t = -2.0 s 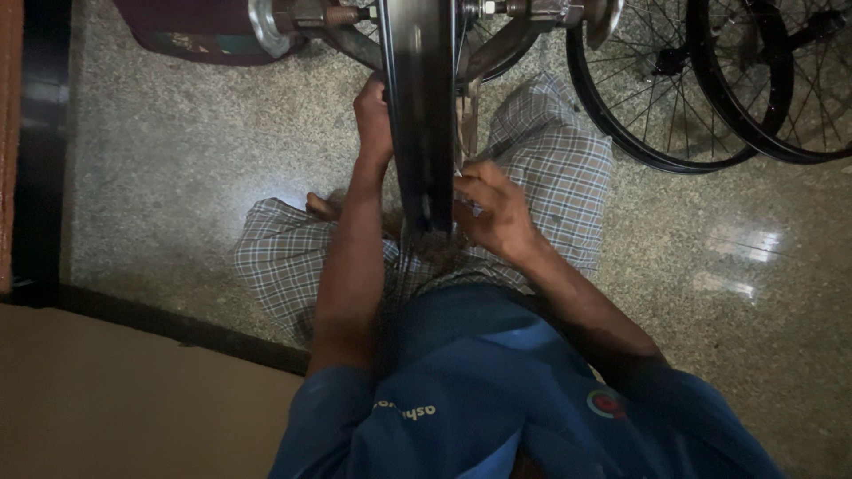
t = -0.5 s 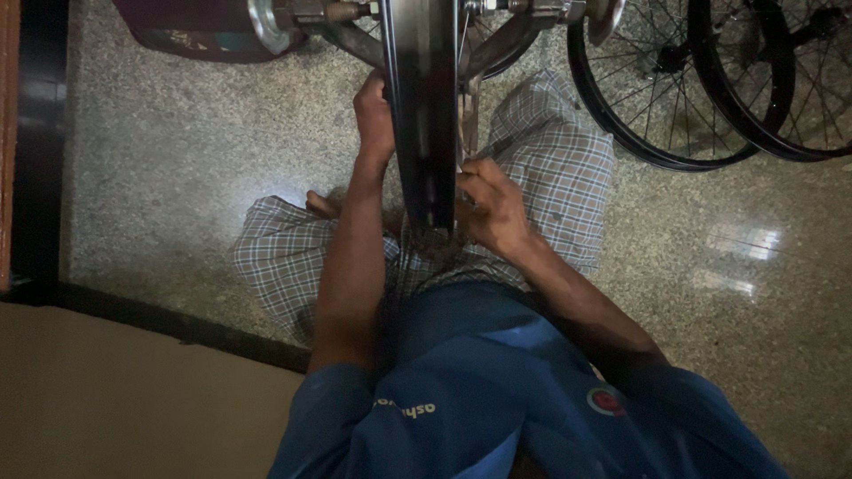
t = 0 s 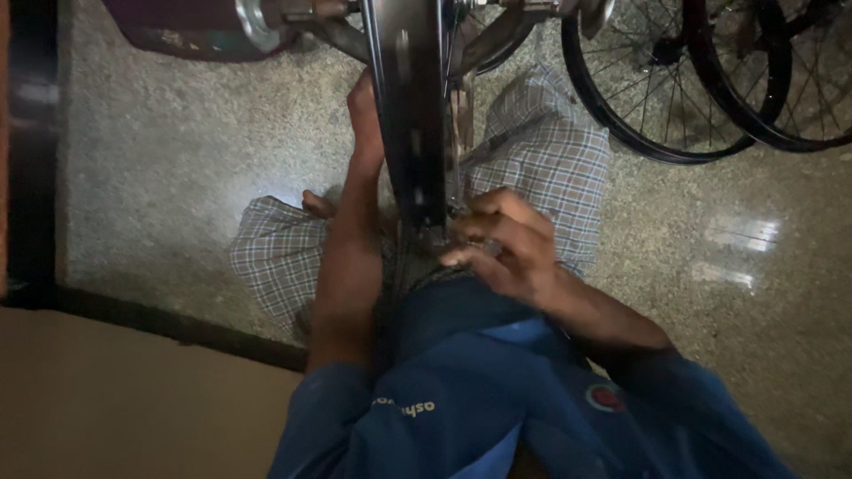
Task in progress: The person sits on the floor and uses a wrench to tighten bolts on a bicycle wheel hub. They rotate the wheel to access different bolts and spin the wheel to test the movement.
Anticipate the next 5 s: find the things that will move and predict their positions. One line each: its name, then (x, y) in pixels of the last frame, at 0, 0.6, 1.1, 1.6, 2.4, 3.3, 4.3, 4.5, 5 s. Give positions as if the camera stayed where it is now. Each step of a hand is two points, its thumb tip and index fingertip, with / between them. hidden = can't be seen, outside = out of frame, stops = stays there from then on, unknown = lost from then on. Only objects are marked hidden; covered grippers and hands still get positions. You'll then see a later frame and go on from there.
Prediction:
black spoked bicycle wheel: (410, 53) (414, 53) (415, 57) (417, 59) (429, 61) (429, 61) (430, 36) (431, 29) (428, 23)
small metal spoke wrench: (455, 209) (455, 204) (458, 171) hidden hidden hidden hidden hidden hidden
left hand: (401, 81)/(403, 73) (402, 80)/(402, 74) (403, 82)/(399, 76) (401, 96)/(394, 77) (433, 129)/(428, 109) (453, 142)/(455, 130) (441, 199)/(430, 188) (433, 178)/(401, 159) (431, 173)/(399, 154)
right hand: (456, 244)/(460, 222) (439, 245)/(455, 223) (450, 195)/(445, 192) (445, 225)/(447, 213) (452, 115)/(450, 107) (467, 137)/(462, 132) (466, 168)/(414, 128) (423, 138)/(455, 115) (427, 126)/(434, 73)

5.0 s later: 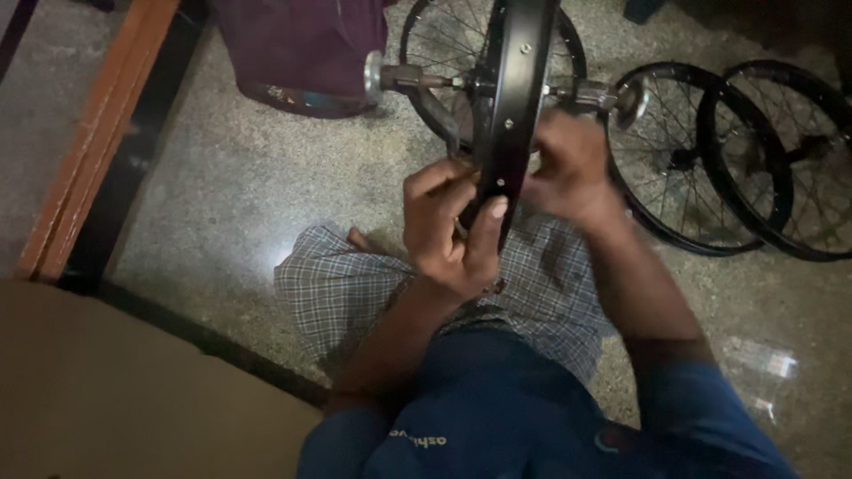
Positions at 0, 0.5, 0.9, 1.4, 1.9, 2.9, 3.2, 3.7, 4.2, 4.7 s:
black spoked bicycle wheel: (513, 90) (515, 87) (501, 89) (520, 84) (520, 83) (530, 95) (533, 84) (510, 99) stops
small metal spoke wrench: hidden hidden (535, 170) (547, 131) (556, 155) (567, 182) (555, 181) (540, 180) (528, 185) (515, 191)
left hand: (498, 196)/(477, 178) (503, 199)/(482, 183) (495, 200)/(477, 191) (496, 222)/(479, 199) (493, 229)/(474, 211) outside (480, 202)/(515, 187) (447, 197)/(446, 200) (442, 185)/(434, 173) (451, 145)/(451, 135)
right hand: (490, 167)/(505, 128) (512, 170)/(508, 146) (528, 178)/(533, 168) (542, 127)/(536, 108) (519, 159)/(521, 116) (572, 180)/(569, 178) (569, 184)/(561, 182) (559, 174)/(549, 170) (533, 190)/(531, 175) (512, 189)/(510, 186)

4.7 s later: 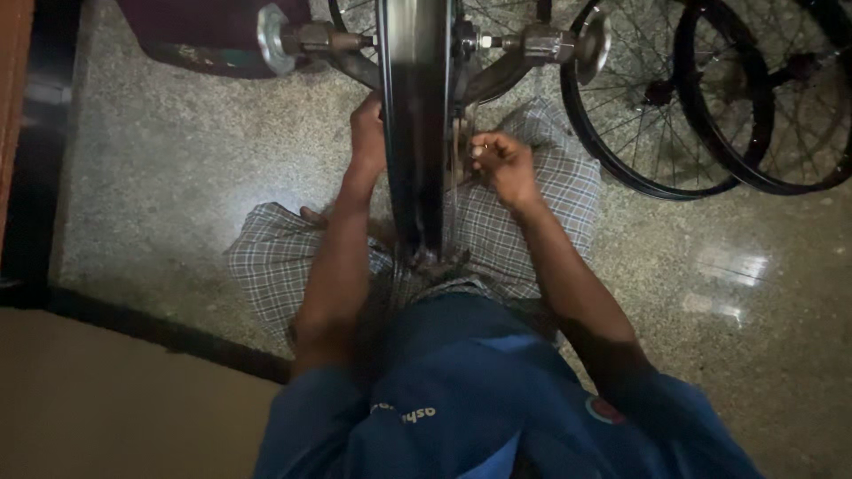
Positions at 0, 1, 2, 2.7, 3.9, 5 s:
black spoked bicycle wheel: (419, 64) (419, 64) (419, 64) (419, 64) (429, 73) (460, 63)
small metal spoke wrench: (479, 149) (478, 152) (480, 154) (468, 192) (455, 199) (459, 226)
left hand: (403, 107)/(402, 95) (392, 106)/(400, 110) (391, 106)/(400, 115) (405, 103)/(403, 96) stops
right hand: (476, 148)/(473, 144) (474, 152)/(472, 148) (479, 156)/(477, 152) (466, 196)/(466, 194) (446, 226)/(442, 210) (425, 269)/(444, 235)

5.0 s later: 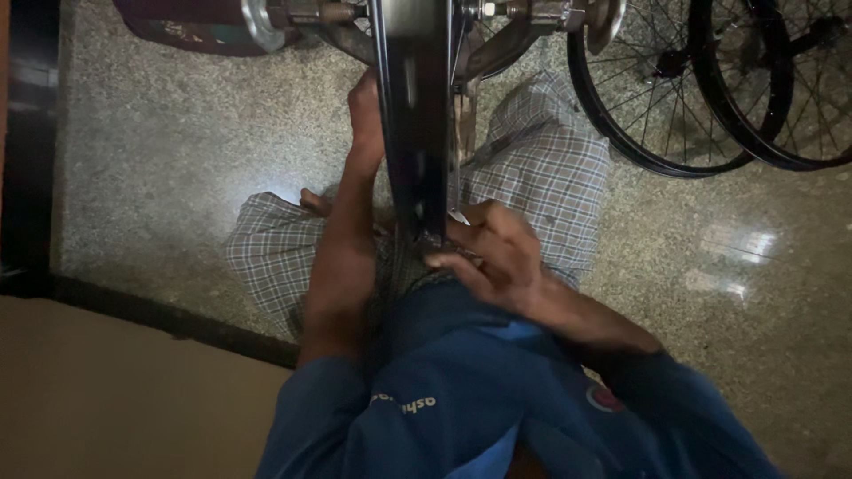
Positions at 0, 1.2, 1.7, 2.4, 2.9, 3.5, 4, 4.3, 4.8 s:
black spoked bicycle wheel: (415, 53) (427, 47) (444, 3) (448, 10) (464, 12) (443, 15) (451, 12) (448, 9) (445, 16)
small metal spoke wrench: (458, 216) (462, 180) (473, 98) hidden hidden (469, 95) (476, 91) (479, 89) (486, 85)
left hand: (402, 77)/(401, 73) (403, 229)/(425, 198) (430, 163)/(396, 115) (426, 169)/(388, 125) (428, 162)/(398, 102) (426, 150)/(391, 94) (435, 150)/(393, 102) (424, 158)/(385, 106) (410, 175)/(399, 129)
right hand: (423, 261)/(442, 225) (463, 186)/(470, 175) (472, 108)/(452, 89) (445, 119)/(435, 80) (446, 114)/(456, 95) (459, 96)/(435, 58) (441, 136)/(415, 56) (427, 93)/(452, 67) (469, 89)/(481, 79)

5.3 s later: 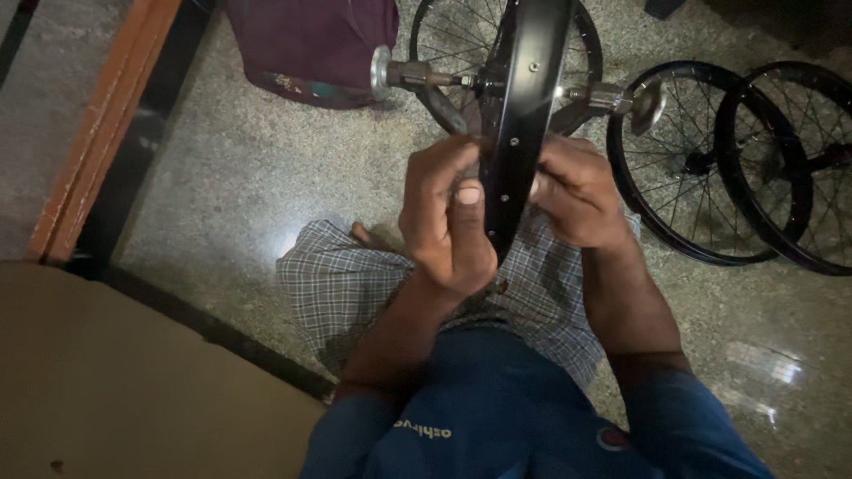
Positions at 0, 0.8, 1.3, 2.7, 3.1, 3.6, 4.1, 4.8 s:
black spoked bicycle wheel: (519, 93) (530, 94) (508, 101) (503, 121) (503, 121) (505, 113) (496, 118) (496, 118)
small metal spoke wrench: (535, 185) (535, 204) (591, 161) hidden hidden hidden hidden hidden
left hand: (467, 183)/(474, 145) (505, 163)/(491, 95) (481, 56)/(477, 18) (435, 200)/(439, 206) (441, 159)/(447, 162) (476, 134)/(488, 125) (441, 210)/(450, 219) (457, 216)/(461, 206)
right hand: (522, 186)/(502, 164) (527, 201)/(540, 189) (590, 168)/(591, 162) (511, 171)/(521, 148) (509, 171)/(520, 148) (510, 169)/(523, 140) (508, 173)/(524, 138) (505, 167)/(521, 139)

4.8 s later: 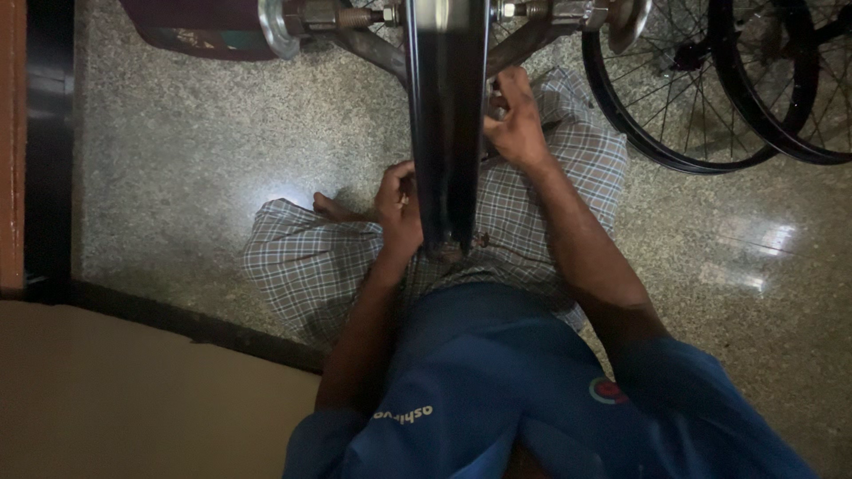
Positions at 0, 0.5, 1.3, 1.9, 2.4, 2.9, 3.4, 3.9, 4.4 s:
black spoked bicycle wheel: (446, 53) (449, 48) (482, 4) (482, 4) (482, 4) outside (482, 7) (486, 8) outside
left hand: (418, 177)/(420, 165) (437, 177)/(434, 164) (342, 88)/(333, 65) outside outside (426, 83)/(423, 54) (451, 50)/(444, 39) (454, 42)/(448, 32) outside
right hand: (464, 108)/(477, 71) (495, 93)/(495, 76) (608, 35)/(584, 39) outside outside outside outside (627, 15)/outside (618, 60)/(644, 17)

